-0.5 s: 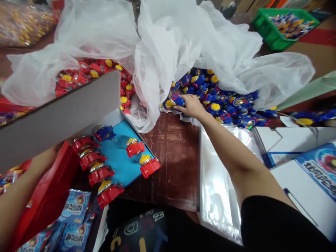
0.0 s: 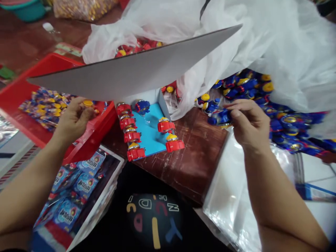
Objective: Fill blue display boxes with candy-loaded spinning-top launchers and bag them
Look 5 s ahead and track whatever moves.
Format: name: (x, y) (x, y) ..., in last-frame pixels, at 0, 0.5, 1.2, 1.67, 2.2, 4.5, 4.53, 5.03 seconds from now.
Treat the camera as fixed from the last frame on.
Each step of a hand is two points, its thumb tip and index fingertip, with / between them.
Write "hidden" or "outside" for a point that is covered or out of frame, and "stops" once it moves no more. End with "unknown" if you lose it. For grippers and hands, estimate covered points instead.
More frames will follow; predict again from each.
blue spinning-top launcher: (199, 135) (176, 190) (200, 157) (193, 174) (193, 175) (145, 119) stops
blue spinning-top launcher: hidden hidden hidden hidden hidden (228, 120) (225, 123) (174, 147)
yellow-capped candy tube: (87, 104) (121, 164) (168, 171) (170, 170) (175, 175) hidden hidden hidden
yellow-capped candy tube: hidden hidden hidden hidden hidden (87, 113) (89, 117) (146, 150)
left hand: (99, 115)/(97, 105) (129, 164)/(125, 151) (174, 177)/(175, 168) (179, 178)/(178, 174) (179, 180)/(178, 173) (92, 123)/(92, 121) (92, 123)/(92, 121) (149, 155)/(154, 151)

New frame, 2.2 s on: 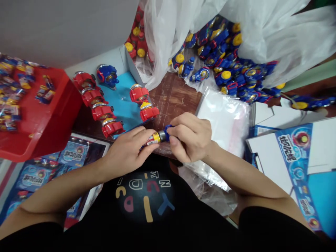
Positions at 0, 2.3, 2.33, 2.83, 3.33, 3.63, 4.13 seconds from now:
blue spinning-top launcher: (167, 133) (110, 88) stops
blue spinning-top launcher: hidden (200, 78) (197, 81) (146, 111) (137, 118) (135, 105) (141, 112)
yellow-capped candy tube: hidden (25, 92) (32, 98) (116, 120) (117, 123) (105, 113) (109, 125)
left hand: (156, 143)/(156, 137) (41, 105)/(42, 104) (41, 105)/(42, 104) (119, 124)/(126, 121) (113, 130)/(121, 117) (105, 122)/(105, 100) (111, 132)/(116, 137)
right hand: (170, 137)/(170, 139) (186, 88)/(193, 72) (184, 90)/(190, 73) (138, 130)/(132, 105) (130, 143)/(124, 112) (134, 112)/(130, 89) (131, 131)/(115, 96)

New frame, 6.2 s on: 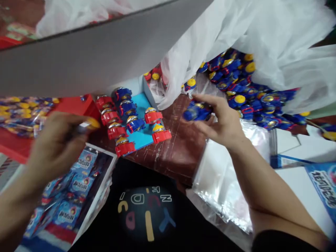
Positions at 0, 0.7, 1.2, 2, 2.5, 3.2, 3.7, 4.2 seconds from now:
blue spinning-top launcher: (197, 111) (174, 151) (160, 138) (138, 142) (143, 140) stops
blue spinning-top launcher: hidden hidden hidden hidden (190, 86) (175, 115) (159, 133) (153, 92)
yellow-capped candy tube: (87, 126) (152, 153) (127, 144) hidden hidden hidden hidden hidden
yellow-capped candy tube: hidden hidden hidden hidden hidden (94, 132) (137, 141) (132, 98)
left hand: (84, 132)/(87, 121) (148, 158)/(155, 151) (132, 153)/(134, 133) (126, 153)/(132, 137) unknown
right hand: (188, 123)/(192, 101) (168, 154)/(170, 143) (164, 157)/(157, 120) (139, 143)/(137, 141) (180, 84)/(189, 83) (168, 130)/(172, 106) (146, 145)/(147, 129) (158, 84)/(154, 78)

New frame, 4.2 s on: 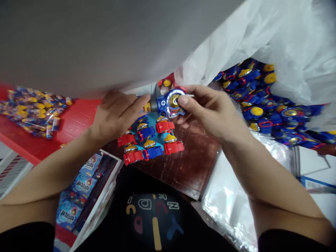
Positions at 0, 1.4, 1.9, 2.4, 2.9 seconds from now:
blue spinning-top launcher: (171, 104) (153, 98) stops
blue spinning-top launcher: hidden hidden (210, 103) (225, 114) (202, 140)
yellow-capped candy tube: hidden hidden hidden (77, 121) (84, 119)

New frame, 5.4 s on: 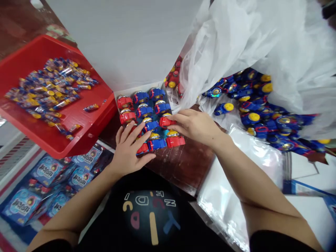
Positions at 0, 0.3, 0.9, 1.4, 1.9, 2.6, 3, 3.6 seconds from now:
blue display box: (146, 118) (148, 118) (157, 132) (167, 153) (162, 132) (157, 127) (162, 129) (158, 141)
clear plastic bag: (236, 182) (236, 182) (236, 182) (236, 182) (236, 182) (236, 182) (236, 182) outside
left hand: (152, 156)/(152, 134) (155, 156)/(133, 125) (123, 146)/(133, 130) (127, 135)/(125, 134) (133, 145)/(122, 148) (130, 149)/(127, 151) (158, 145)/(178, 125) (300, 145)/(285, 110)
right hand: (169, 128)/(168, 119) (175, 135)/(171, 119) (198, 145)/(184, 130) (222, 146)/(201, 134) (193, 143)/(198, 119) (187, 147)/(181, 134) (238, 155)/(252, 152) (323, 99)/outside

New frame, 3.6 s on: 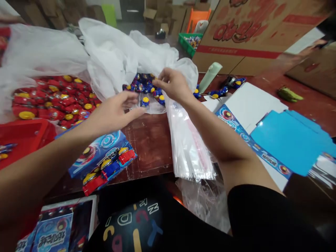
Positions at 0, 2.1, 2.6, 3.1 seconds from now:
clear plastic bag: (185, 133) hidden hidden outside

